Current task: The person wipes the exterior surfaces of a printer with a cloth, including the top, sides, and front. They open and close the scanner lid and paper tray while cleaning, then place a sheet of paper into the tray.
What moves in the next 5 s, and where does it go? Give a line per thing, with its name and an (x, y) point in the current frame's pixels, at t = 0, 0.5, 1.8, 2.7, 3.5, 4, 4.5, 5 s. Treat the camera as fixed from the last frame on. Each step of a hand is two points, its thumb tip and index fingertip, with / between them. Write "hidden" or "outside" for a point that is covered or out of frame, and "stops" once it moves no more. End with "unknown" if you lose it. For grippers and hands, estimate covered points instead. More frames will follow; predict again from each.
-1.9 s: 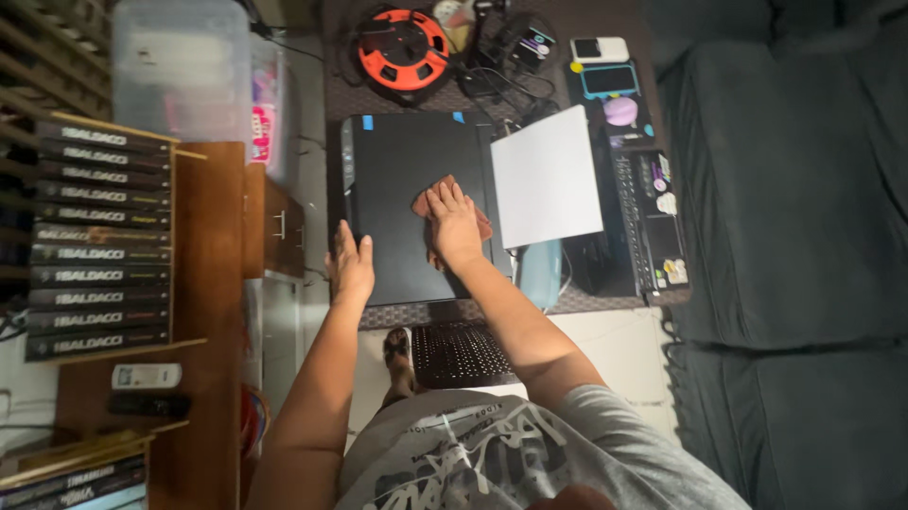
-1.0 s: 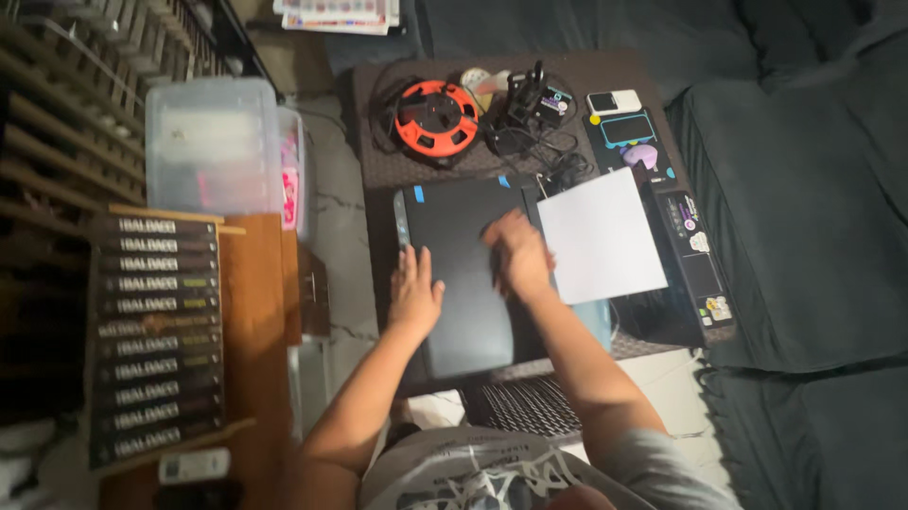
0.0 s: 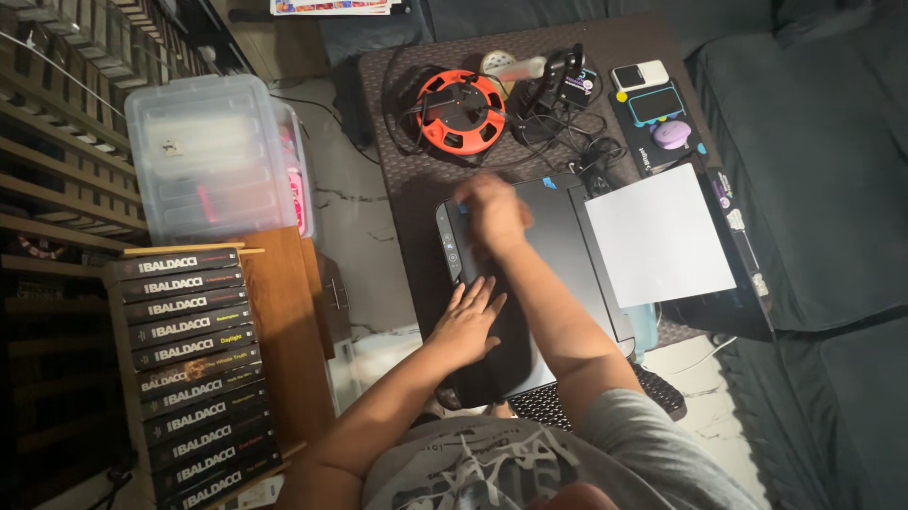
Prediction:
brown cleaning cloth: (490, 207) (469, 235) (463, 365) (530, 351) (590, 326) (587, 322) (556, 327) (528, 306)
left hand: (497, 342)/(503, 293) (496, 340)/(501, 295) (401, 339)/(424, 338) (454, 345)/(426, 319) (476, 338)/(457, 307) stops
right hand: (468, 200)/(462, 196) (454, 257)/(435, 236) (447, 397)/(420, 387) (513, 355)/(505, 356) (590, 321)/(582, 300) (587, 313)/(582, 292) (544, 325)/(535, 317) (515, 299)/(510, 297)

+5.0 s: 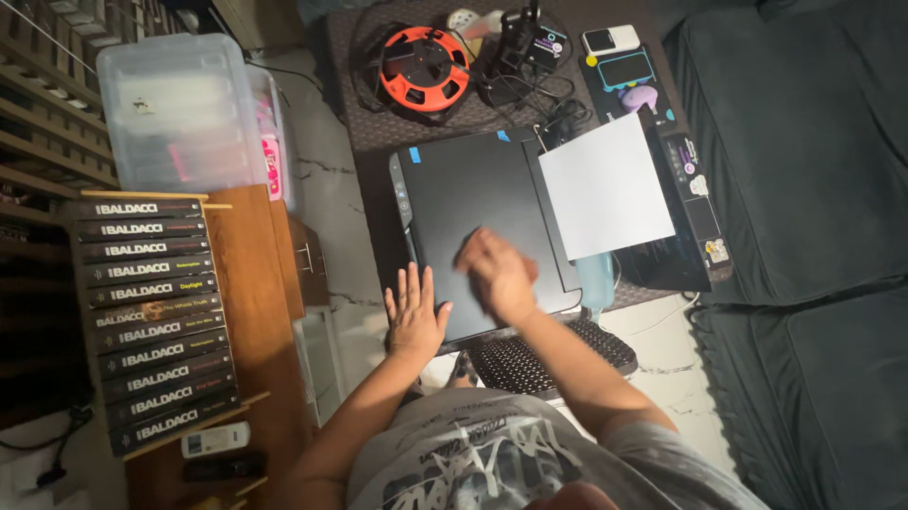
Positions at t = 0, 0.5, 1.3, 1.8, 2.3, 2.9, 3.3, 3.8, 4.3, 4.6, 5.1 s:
brown cleaning cloth: (491, 261) (501, 214) (454, 209) (537, 203) (556, 222) (546, 331) (562, 348) (539, 329) (549, 331) (535, 326) (532, 319)
left hand: (449, 304)/(425, 269) (457, 314)/(440, 269) (457, 316)/(442, 269) (459, 318)/(442, 270) (462, 322)/(444, 276) (458, 308)/(448, 272) (476, 311)/(466, 268) (482, 316)/(472, 270) (485, 320)/(478, 272) (484, 321)/(477, 273) (478, 321)/(469, 274)
right hand: (478, 253)/(474, 253) (486, 204)/(480, 207) (436, 215)/(431, 208) (516, 192)/(511, 185) (545, 201)/(541, 193) (532, 337)/(524, 328) (549, 346)/(543, 335) (571, 323)/(586, 313) (588, 326)/(594, 315) (567, 322)/(565, 309) (551, 317)/(548, 307)

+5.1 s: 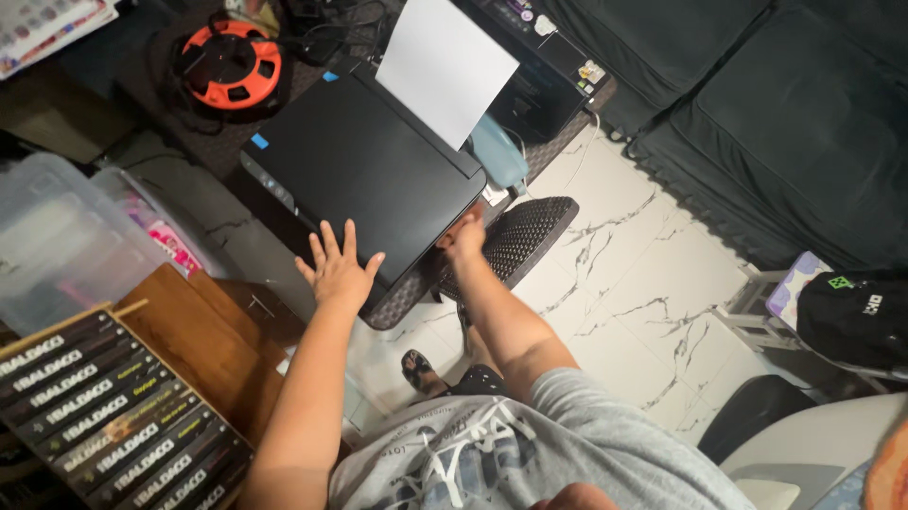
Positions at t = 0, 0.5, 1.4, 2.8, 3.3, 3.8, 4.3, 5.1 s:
brown cleaning cloth: (457, 228) (450, 237) (442, 254) (347, 281) (341, 346) (352, 304) (345, 277) (308, 223)
left hand: (382, 255)/(347, 221) (385, 253)/(351, 219) (382, 256)/(348, 221) (319, 327)/(335, 313) (326, 334)/(326, 323) (352, 301)/(346, 289) (354, 283)/(341, 276) (307, 225)/(306, 209)
right hand: (471, 215)/(463, 208) (464, 218)/(449, 216) (451, 231)/(435, 228) (331, 330)/(323, 327) (340, 329)/(314, 332) (396, 253)/(374, 253) (393, 259)/(368, 248) (392, 250)/(369, 236)

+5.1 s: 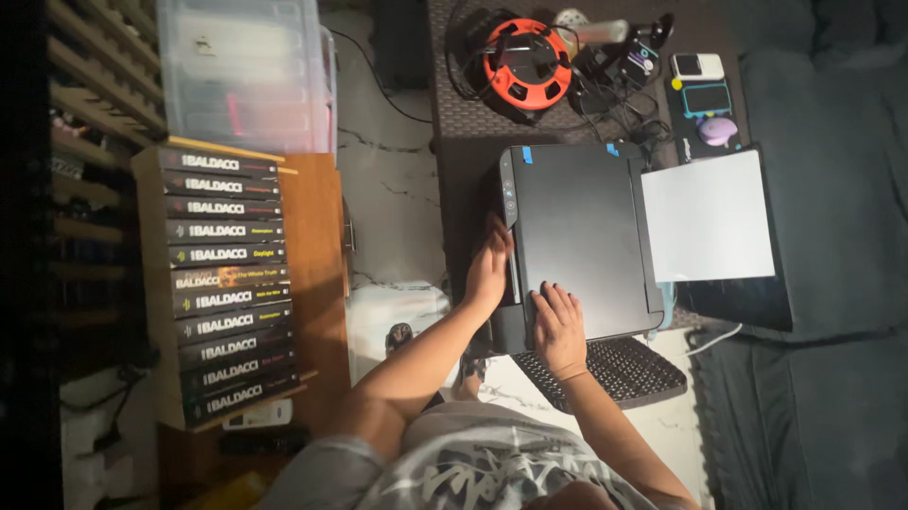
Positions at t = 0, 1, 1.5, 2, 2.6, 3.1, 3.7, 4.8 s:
brown cleaning cloth: (495, 235) (486, 253) (483, 242) (482, 181) (485, 166) (478, 222) (476, 217) (446, 261)
left hand: (498, 239)/(500, 221) (492, 252)/(488, 230) (489, 243)/(486, 228) (483, 178)/(483, 167) (484, 170)/(491, 150) (477, 233)/(480, 210) (478, 236)/(478, 205) (481, 229)/(466, 238)

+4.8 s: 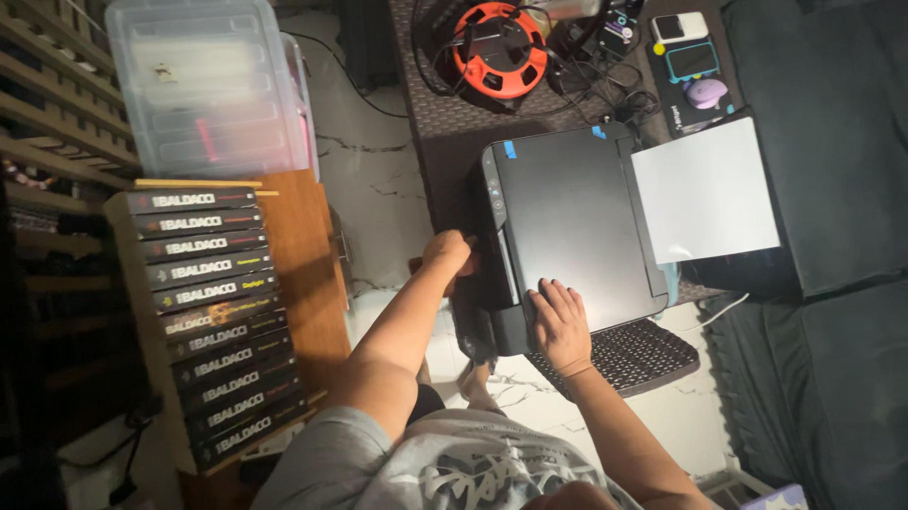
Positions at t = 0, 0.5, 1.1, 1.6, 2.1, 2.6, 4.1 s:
brown cleaning cloth: (443, 269) (466, 263) (454, 271) (417, 285) (417, 289) (415, 289) (447, 271)
black printer output tray: (475, 258) (477, 261) (474, 261) (451, 253) stops
left hand: (475, 233)/(461, 242) (478, 232)/(476, 233) (463, 237)/(468, 237) (429, 247)/(426, 245) (422, 255)/(426, 254) (423, 249)/(430, 262) (439, 268)/(441, 254)
right hand: (540, 315)/(534, 290) (540, 315)/(532, 288) (540, 314)/(533, 288) (541, 311)/(533, 286) (540, 311)/(531, 285) (451, 273)/(459, 242) (445, 246)/(439, 229)

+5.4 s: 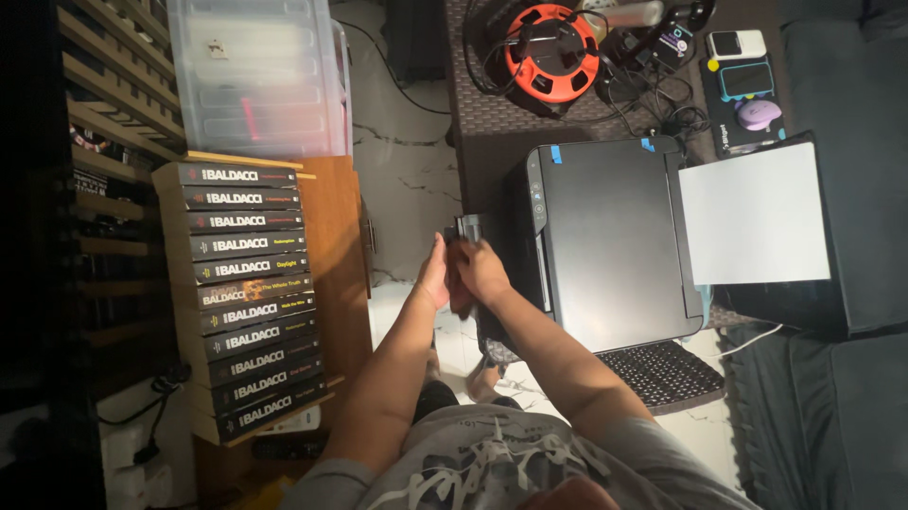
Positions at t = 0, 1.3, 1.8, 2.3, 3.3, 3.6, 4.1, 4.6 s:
brown cleaning cloth: (460, 283) (474, 329) (464, 277) (463, 259) (475, 316) (519, 328) (562, 347) (559, 341)
black printer output tray: (470, 246) (469, 246) (469, 239) (466, 234) (468, 242) (473, 242) (476, 237) (485, 232)
left hand: (436, 235)/(468, 240) (464, 248)/(448, 232) (450, 242)/(460, 242) (443, 233)/(455, 239) (459, 247)/(455, 228) (475, 247)/(468, 222) (482, 240)/(473, 222) (490, 240)/(481, 222)
right hand: (461, 262)/(461, 245) (466, 304)/(466, 294) (462, 252)/(462, 238) (467, 255)/(465, 241) (480, 282)/(476, 269) (528, 306)/(523, 281) (572, 321)/(576, 303) (570, 318)/(574, 299)

